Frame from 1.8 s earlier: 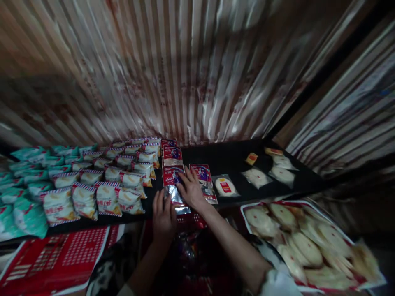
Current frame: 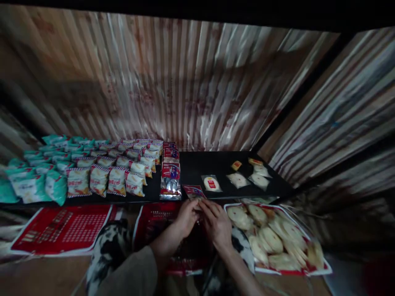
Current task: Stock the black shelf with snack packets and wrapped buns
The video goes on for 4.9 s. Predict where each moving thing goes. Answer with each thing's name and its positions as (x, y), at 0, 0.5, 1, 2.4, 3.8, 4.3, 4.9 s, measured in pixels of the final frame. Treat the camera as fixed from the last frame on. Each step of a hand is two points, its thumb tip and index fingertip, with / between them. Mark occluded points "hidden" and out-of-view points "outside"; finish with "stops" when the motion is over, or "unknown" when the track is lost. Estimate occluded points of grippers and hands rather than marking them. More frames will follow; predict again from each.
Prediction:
red and silver foil snack packet: (194, 194) (194, 196) (171, 178) stops
red and silver foil snack packet: hidden hidden hidden hidden (168, 228) (182, 219) (189, 184)
left hand: (199, 200)/(199, 200) (190, 209)/(192, 199) (169, 189)/(167, 180) (172, 191)/(173, 185) unknown
right hand: (205, 213)/(198, 202) (205, 200)/(210, 189) (181, 183)/(181, 174) (169, 171)/(168, 165) (178, 222)/(172, 224) (197, 204)/(196, 194) (197, 184)/(200, 178)

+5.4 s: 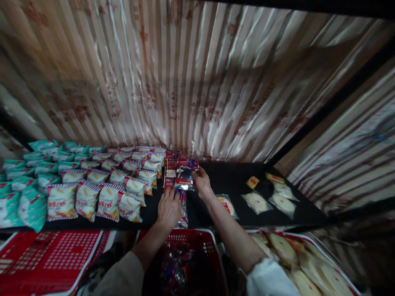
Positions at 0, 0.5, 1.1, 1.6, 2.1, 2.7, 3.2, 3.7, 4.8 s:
red and silver foil snack packet: (186, 175) (175, 170) stops
red and silver foil snack packet: hidden hidden hidden hidden hidden hidden hidden (184, 266) (202, 246)
left hand: (179, 200)/(180, 195) (178, 201)/(179, 194) (177, 201)/(178, 195) (177, 201)/(178, 195) (178, 201)/(178, 193) (183, 267)/(190, 263) (177, 281)/(183, 282) (175, 281)/(181, 262) (199, 253)/(198, 248)
right hand: (192, 171)/(195, 166) (182, 172)/(185, 163) (180, 172)/(178, 168) (172, 174)/(175, 167) (183, 176)/(182, 171) (199, 242)/(196, 237) unknown

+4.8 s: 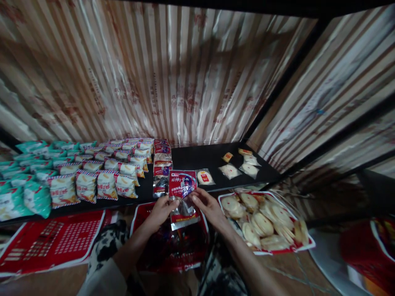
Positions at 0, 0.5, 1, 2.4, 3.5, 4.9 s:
red and silver foil snack packet: (183, 198) (185, 199) (183, 193) (164, 147) stops
left hand: (180, 200)/(181, 202) (182, 198)/(183, 199) (182, 189)/(183, 190) (170, 166)/(171, 160) (168, 157)/(167, 152) (175, 169)/(179, 165)
right hand: (193, 197)/(190, 190) (192, 189)/(191, 189) (191, 181)/(189, 179) (170, 145)/(172, 142) (165, 143)/(167, 141) (182, 157)/(182, 155)

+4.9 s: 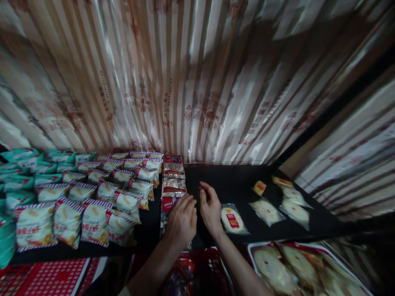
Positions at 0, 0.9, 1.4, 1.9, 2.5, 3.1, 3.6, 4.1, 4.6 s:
red and silver foil snack packet: hidden hidden hidden (163, 295) (180, 272) (187, 264) (196, 247) (189, 199) (176, 175)
right hand: (202, 191)/(200, 185) outside/(165, 280) unknown

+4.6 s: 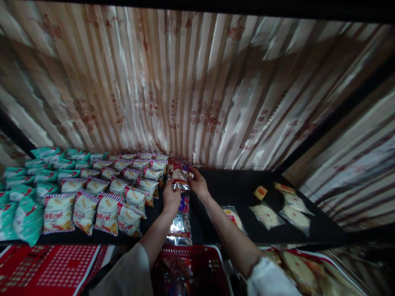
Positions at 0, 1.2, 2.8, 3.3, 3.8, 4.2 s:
red and silver foil snack packet: hidden hidden hidden hidden (168, 287) outside
left hand: (179, 187)/(174, 178) (178, 190)/(181, 184) unknown

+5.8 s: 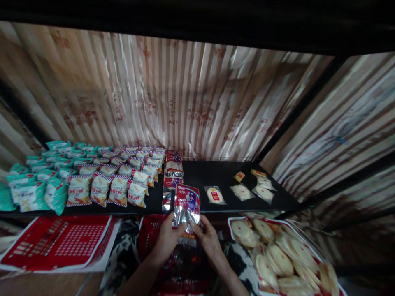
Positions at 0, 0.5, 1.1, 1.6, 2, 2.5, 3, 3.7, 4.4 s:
red and silver foil snack packet: (186, 210) (186, 207) (183, 182) (177, 178) (177, 179) (174, 177) stops
left hand: (185, 223)/(184, 215) (185, 208)/(184, 204) (181, 184)/(177, 177) (175, 178)/(168, 170) (174, 180)/(169, 174) (174, 180)/(169, 174) (173, 182)/(172, 175) stops
right hand: (192, 223)/(191, 219) (192, 211)/(192, 212) (190, 187)/(192, 181) (186, 181)/(184, 178) (185, 183)/(182, 180) (175, 168)/(173, 164) (171, 167)/(172, 165) (170, 166)/(171, 162) (171, 163)/(171, 160)

